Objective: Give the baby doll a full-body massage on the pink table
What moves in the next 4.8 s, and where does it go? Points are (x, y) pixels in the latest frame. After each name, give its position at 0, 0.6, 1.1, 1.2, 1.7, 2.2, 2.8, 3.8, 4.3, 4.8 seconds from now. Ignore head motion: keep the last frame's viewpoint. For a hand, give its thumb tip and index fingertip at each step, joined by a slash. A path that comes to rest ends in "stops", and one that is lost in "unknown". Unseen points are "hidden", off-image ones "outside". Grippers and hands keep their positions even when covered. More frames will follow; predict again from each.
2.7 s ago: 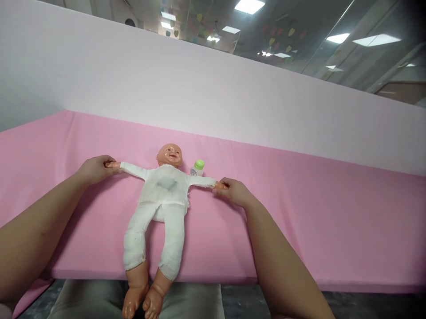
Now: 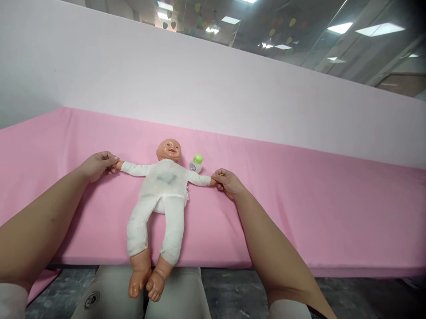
left hand: (121, 160)/(116, 161) (120, 163)/(118, 161) (119, 163)/(120, 160) (119, 164)/(120, 160) (121, 160)/(117, 162) (120, 163)/(119, 160) (120, 163)/(120, 159) (132, 160)/(127, 154) (150, 176)/(151, 168) (133, 160)/(128, 154)
right hand: (212, 174)/(216, 177) (211, 177)/(215, 176) (215, 173)/(214, 172) (214, 176)/(214, 173) (216, 170)/(219, 176) (212, 178)/(215, 175) (214, 176)/(213, 172) (209, 169)/(213, 167) (190, 183)/(186, 170) (208, 173)/(216, 164)

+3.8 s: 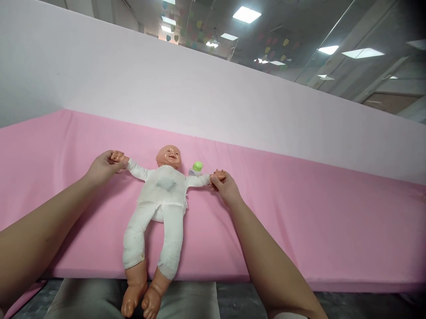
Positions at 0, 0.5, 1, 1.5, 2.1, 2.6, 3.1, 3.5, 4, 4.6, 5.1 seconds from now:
left hand: (131, 165)/(127, 158) (149, 181)/(151, 174) (132, 164)/(128, 158) (152, 184)/(155, 175) (134, 167)/(130, 161) (147, 176)/(148, 165) (130, 167)/(124, 164) (155, 192)/(161, 183) (125, 165)/(119, 161) (152, 182)/(153, 173) (130, 164)/(125, 153)
right hand: (209, 177)/(212, 174) (189, 191)/(186, 177) (207, 180)/(215, 171) (186, 191)/(182, 181) (207, 178)/(216, 168) (191, 187)/(193, 172) (209, 179)/(215, 173) (184, 196)/(176, 188) (213, 176)/(223, 169) (190, 189)/(192, 173) (208, 178)/(218, 164)

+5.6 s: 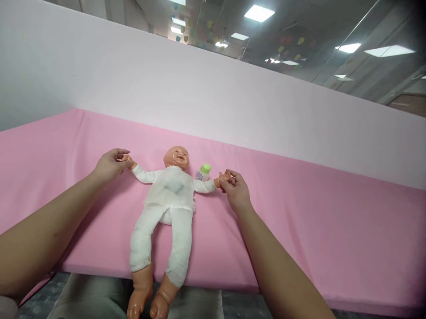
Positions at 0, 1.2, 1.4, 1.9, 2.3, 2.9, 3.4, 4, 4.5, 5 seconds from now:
left hand: (135, 163)/(131, 154) (137, 164)/(135, 154) (159, 185)/(162, 176) (137, 164)/(136, 153) (133, 166)/(133, 167) (147, 220)/(161, 203) (153, 194)/(163, 188) (151, 227)/(168, 225) (152, 189)/(157, 191) (150, 214)/(165, 211)
right hand: (219, 179)/(225, 171) (218, 179)/(225, 171) (195, 194)/(196, 181) (213, 181)/(226, 169) (215, 183)/(223, 175) (208, 176)/(222, 164) (187, 184)/(176, 173) (214, 177)/(226, 171) (191, 180)/(192, 170) (212, 174)/(223, 166)

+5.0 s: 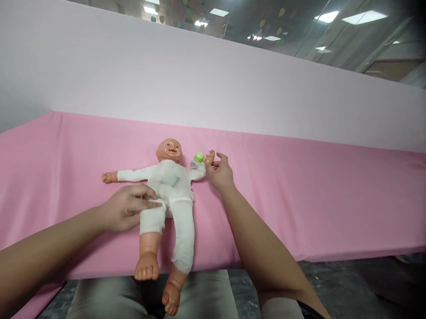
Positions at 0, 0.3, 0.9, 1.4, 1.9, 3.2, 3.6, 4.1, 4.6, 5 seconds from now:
left hand: (150, 212)/(164, 208) (152, 222)/(165, 220) (146, 188)/(153, 190) (157, 227)/(163, 226) (148, 185)/(150, 182) (144, 185)/(145, 191) (157, 229)/(159, 233) (141, 188)/(143, 194) (153, 220)/(157, 224) (150, 211)/(150, 217)
right hand: (206, 163)/(216, 154) (209, 166)/(217, 160) (185, 172)/(187, 161) (209, 167)/(215, 164) (182, 177)/(179, 165) (187, 172)/(186, 160) (210, 167)/(216, 161) (190, 171)/(186, 160) (209, 162)/(219, 150) (211, 162)/(220, 154)

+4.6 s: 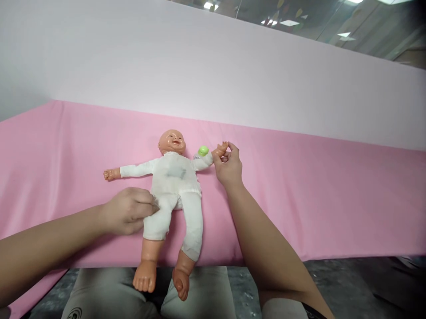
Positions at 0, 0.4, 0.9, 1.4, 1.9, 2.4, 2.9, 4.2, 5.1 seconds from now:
baby doll with white cloth body: (174, 183) (175, 183) (177, 183) (175, 184) (165, 183) (161, 182) stops
left hand: (152, 215)/(156, 219) (150, 205)/(150, 211) (147, 186)/(144, 192) (155, 225)/(148, 228) (149, 176)/(148, 172) (147, 171)/(129, 149) (136, 160)/(130, 149) (119, 146)/(118, 147) (125, 150)/(125, 152)
right hand: (213, 156)/(224, 144) (215, 157)/(225, 148) (195, 163)/(195, 150) (217, 164)/(223, 156) (183, 178)/(175, 177) (180, 223)/(159, 209) (189, 211)/(183, 189) (171, 262)/(164, 253) (171, 249)/(168, 239)

